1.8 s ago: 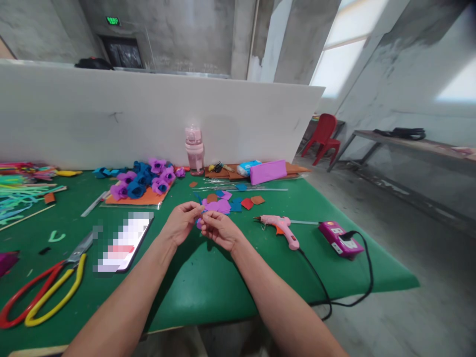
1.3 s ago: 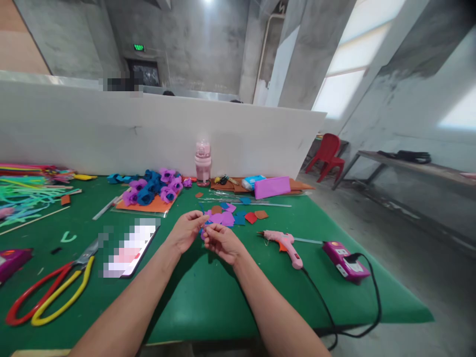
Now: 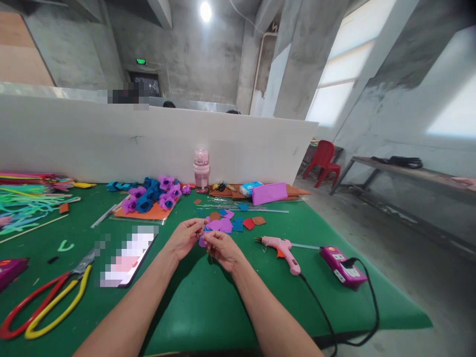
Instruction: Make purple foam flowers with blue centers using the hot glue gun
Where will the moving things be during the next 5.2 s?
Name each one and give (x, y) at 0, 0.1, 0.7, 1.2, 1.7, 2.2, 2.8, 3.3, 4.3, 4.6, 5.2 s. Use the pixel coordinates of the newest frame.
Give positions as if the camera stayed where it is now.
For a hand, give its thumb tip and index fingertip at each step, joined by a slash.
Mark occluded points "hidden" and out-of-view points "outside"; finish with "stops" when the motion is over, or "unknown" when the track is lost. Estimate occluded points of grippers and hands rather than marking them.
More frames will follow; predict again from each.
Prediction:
thin wire stem: (208, 252) (208, 252) (206, 250) (208, 249) (181, 221) (185, 220) (205, 246) (209, 253) (209, 256) stops
left hand: (205, 222)/(208, 223) (205, 223)/(206, 224) (204, 222)/(202, 228) (205, 221)/(203, 225) (177, 207)/(174, 209) (178, 208)/(176, 209) (209, 226)/(206, 231) (218, 237)/(214, 240) stops
right hand: (205, 236)/(207, 241) (204, 236)/(207, 241) (203, 237)/(206, 242) (204, 236)/(206, 241) (196, 258)/(197, 258) (203, 257)/(201, 253) (221, 222)/(218, 223) (217, 228)/(213, 230) (220, 224)/(221, 229) (218, 227)/(221, 232) (218, 225)/(218, 229)

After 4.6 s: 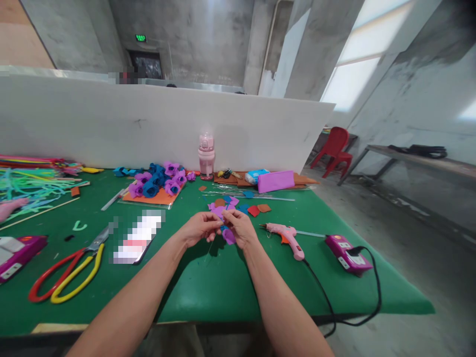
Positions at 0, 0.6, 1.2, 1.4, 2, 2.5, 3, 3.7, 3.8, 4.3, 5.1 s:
thin wire stem: (213, 240) (213, 242) (216, 242) (216, 245) (217, 245) (218, 244) (237, 234) outside outside outside outside
left hand: (224, 223)/(221, 226) (225, 223)/(220, 226) (215, 210)/(215, 213) (215, 212)/(212, 213) (215, 211)/(215, 214) (220, 218)/(218, 219) (218, 244)/(221, 237) (230, 272)/(226, 242) (228, 299)/(230, 262) (236, 285)/(232, 251) outside
right hand: (223, 212)/(226, 217) (223, 211)/(223, 214) (223, 213)/(224, 217) (221, 214)/(223, 218) (222, 213)/(223, 217) (225, 212)/(226, 216) (242, 205)/(243, 212) (319, 312)/(311, 309) (332, 342)/(322, 336) outside (248, 347)/(246, 342)

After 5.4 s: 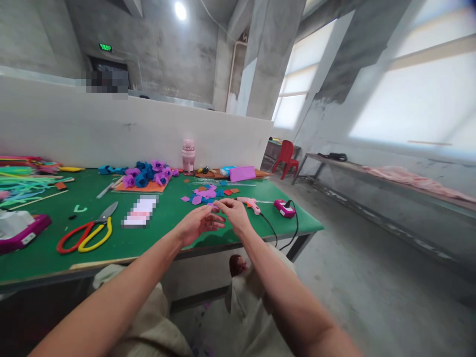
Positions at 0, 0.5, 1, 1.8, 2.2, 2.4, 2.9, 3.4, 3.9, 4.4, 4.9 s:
thin wire stem: (210, 216) (193, 189) (187, 186) (180, 191) (180, 190) (181, 196) (196, 210) (191, 218) (188, 221) (197, 209) hidden
blue foam piece: hidden hidden hidden hidden hidden (203, 191) (208, 205) (206, 207) (205, 206) (204, 211) (202, 219)
left hand: (215, 208)/(218, 212) (196, 189)/(197, 192) (191, 185)/(193, 187) (185, 188)/(187, 191) (184, 189)/(184, 191) (187, 191)/(187, 193) (209, 203)/(206, 205) (205, 199)/(203, 203) (206, 202)/(202, 207) (206, 205)/(201, 209) (203, 215)/(201, 217)
right hand: (215, 203)/(215, 207) (230, 184)/(228, 192) (219, 184)/(219, 189) (203, 193)/(200, 195) (196, 191)/(194, 193) (201, 188)/(201, 188) (203, 209)/(205, 203) (208, 204)/(208, 205) (206, 205)/(207, 208) (244, 195)/(245, 199) (248, 203)/(251, 206)

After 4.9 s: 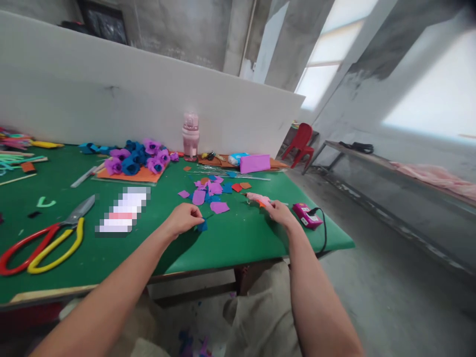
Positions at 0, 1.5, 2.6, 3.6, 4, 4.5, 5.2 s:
pink hot glue gun: (263, 201) (219, 214) (215, 216) stops
left hand: (204, 221)/(200, 223) (191, 224)/(193, 225) stops
right hand: (261, 206)/(265, 210) (220, 224)/(220, 228) (216, 227)/(215, 225) stops

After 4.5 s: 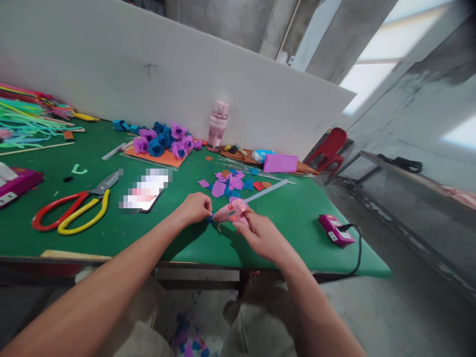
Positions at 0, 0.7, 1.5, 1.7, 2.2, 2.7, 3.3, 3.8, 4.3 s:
pink hot glue gun: (234, 211) (234, 211) (236, 210) (237, 210) (239, 210) (240, 209) (251, 207) (281, 206) (282, 214)
thin wire stem: hidden hidden hidden hidden hidden hidden (197, 209) (196, 219) (207, 232)
blue foam piece: (211, 218) (211, 218) (212, 218) (212, 218) (213, 219) (213, 219) (212, 214) (220, 215) (232, 236)
left hand: (208, 214)/(210, 215) (209, 214)/(209, 215) (210, 214)/(209, 215) (209, 214)/(209, 216) (210, 214)/(210, 216) (210, 215)/(209, 216) (214, 211)/(211, 211) (224, 213)/(216, 209) (237, 232)/(230, 227)
right hand: (237, 222)/(237, 223) (236, 222)/(236, 222) (237, 221)/(239, 223) (238, 221)/(240, 224) (241, 220)/(243, 224) (241, 220)/(244, 222) (252, 211)/(247, 214) (276, 208)/(277, 214) (274, 209)/(271, 210)

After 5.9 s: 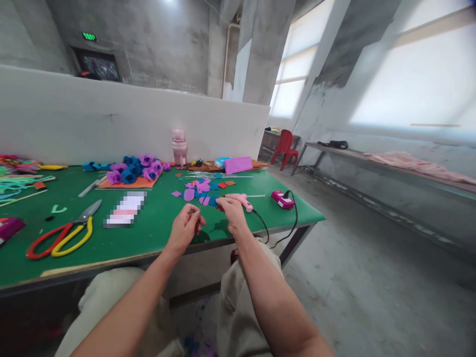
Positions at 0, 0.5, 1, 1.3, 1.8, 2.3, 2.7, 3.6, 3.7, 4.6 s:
thin wire stem: (204, 208) (206, 208) (206, 208) (206, 209) (205, 209) (205, 209) (206, 209) (202, 209) (201, 210) (202, 235)
blue foam piece: (213, 201) (212, 200) (211, 200) (211, 199) (210, 200) (210, 200) (209, 200) (205, 197) (204, 196) (198, 203)
right hand: (217, 200)/(217, 207) (216, 199)/(215, 206) (215, 199)/(215, 203) (215, 198)/(215, 203) (214, 198)/(214, 202) (212, 197)/(213, 198) (212, 197)/(212, 198) (205, 203)/(204, 197) (202, 207)/(202, 198) (196, 214)/(198, 208)

